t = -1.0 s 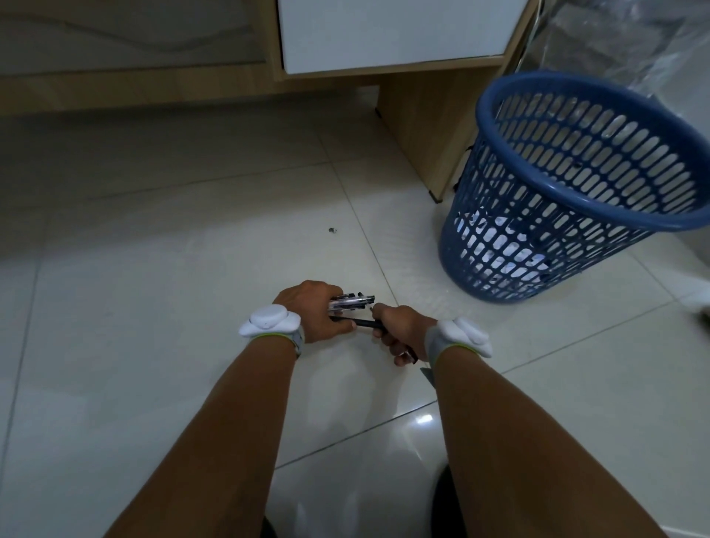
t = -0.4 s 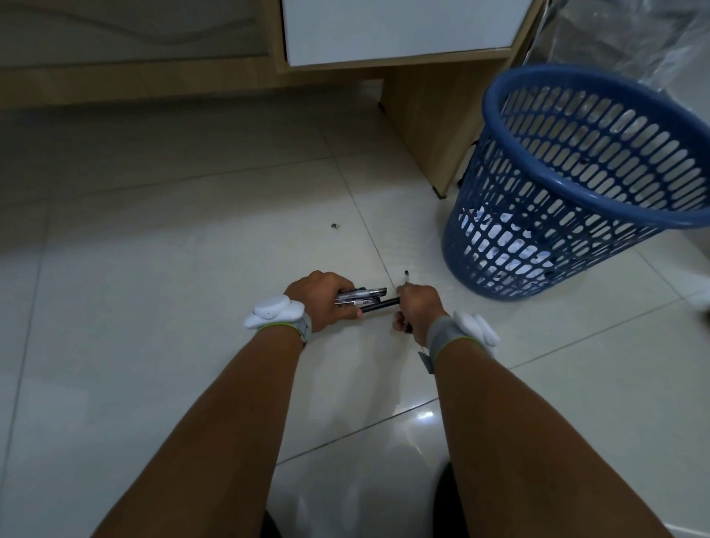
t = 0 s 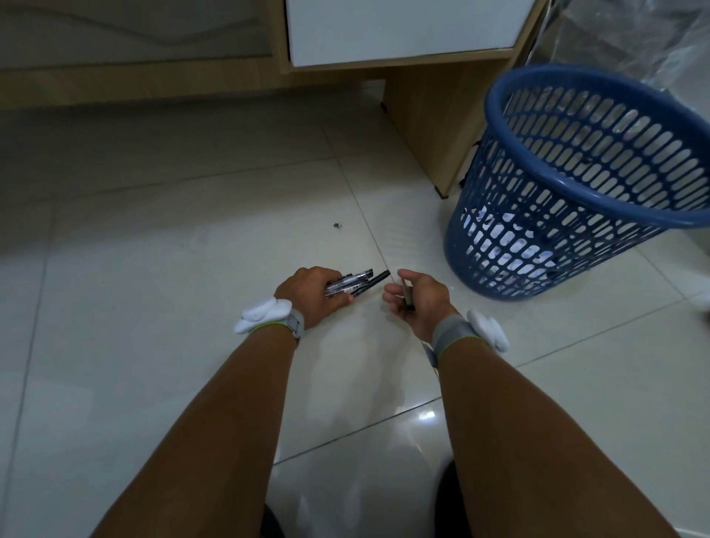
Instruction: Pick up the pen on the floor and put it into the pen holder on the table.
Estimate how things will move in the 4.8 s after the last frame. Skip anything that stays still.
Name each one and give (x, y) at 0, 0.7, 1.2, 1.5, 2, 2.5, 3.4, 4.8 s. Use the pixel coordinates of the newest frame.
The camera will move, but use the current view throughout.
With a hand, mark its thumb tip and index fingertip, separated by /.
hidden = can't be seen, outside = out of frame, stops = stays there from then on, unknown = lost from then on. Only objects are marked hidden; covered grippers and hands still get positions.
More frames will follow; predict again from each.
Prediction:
bunch of clear pens: (342, 284) (355, 265) (358, 267) (355, 277) (360, 286) (355, 290) (346, 302) (361, 283)
black pens: (371, 283) (369, 270) (374, 280) (375, 287) (377, 301) (389, 319) (380, 321) (374, 330)
left hand: (354, 292)/(343, 290) (367, 272)/(359, 280) (371, 280)/(364, 285) (371, 292)/(363, 294) (375, 303)/(366, 308) (366, 287)/(368, 303) (361, 292)/(366, 307) (378, 279)/(377, 299)
right hand: (409, 283)/(397, 272) (369, 286)/(365, 295) (370, 295)/(368, 299) (368, 304)/(370, 295) (396, 269)/(394, 276) (406, 294)/(392, 279) (382, 287)/(356, 267) (379, 273)/(356, 287)

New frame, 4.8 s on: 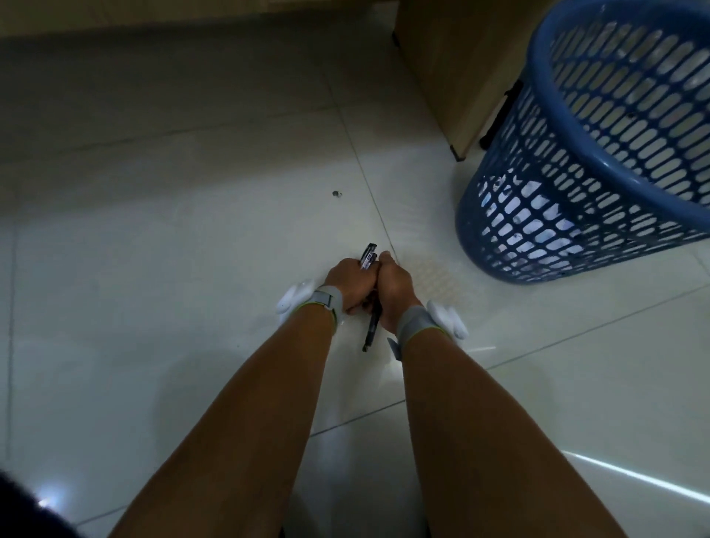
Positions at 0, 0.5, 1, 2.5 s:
bunch of clear pens: (362, 266) (423, 226) hidden hidden
black pens: (374, 316) (437, 318) hidden hidden
left hand: (380, 263)/(378, 284) (453, 218)/(450, 257) unknown
right hand: (381, 254)/(356, 268) (447, 225)/(418, 240) unknown

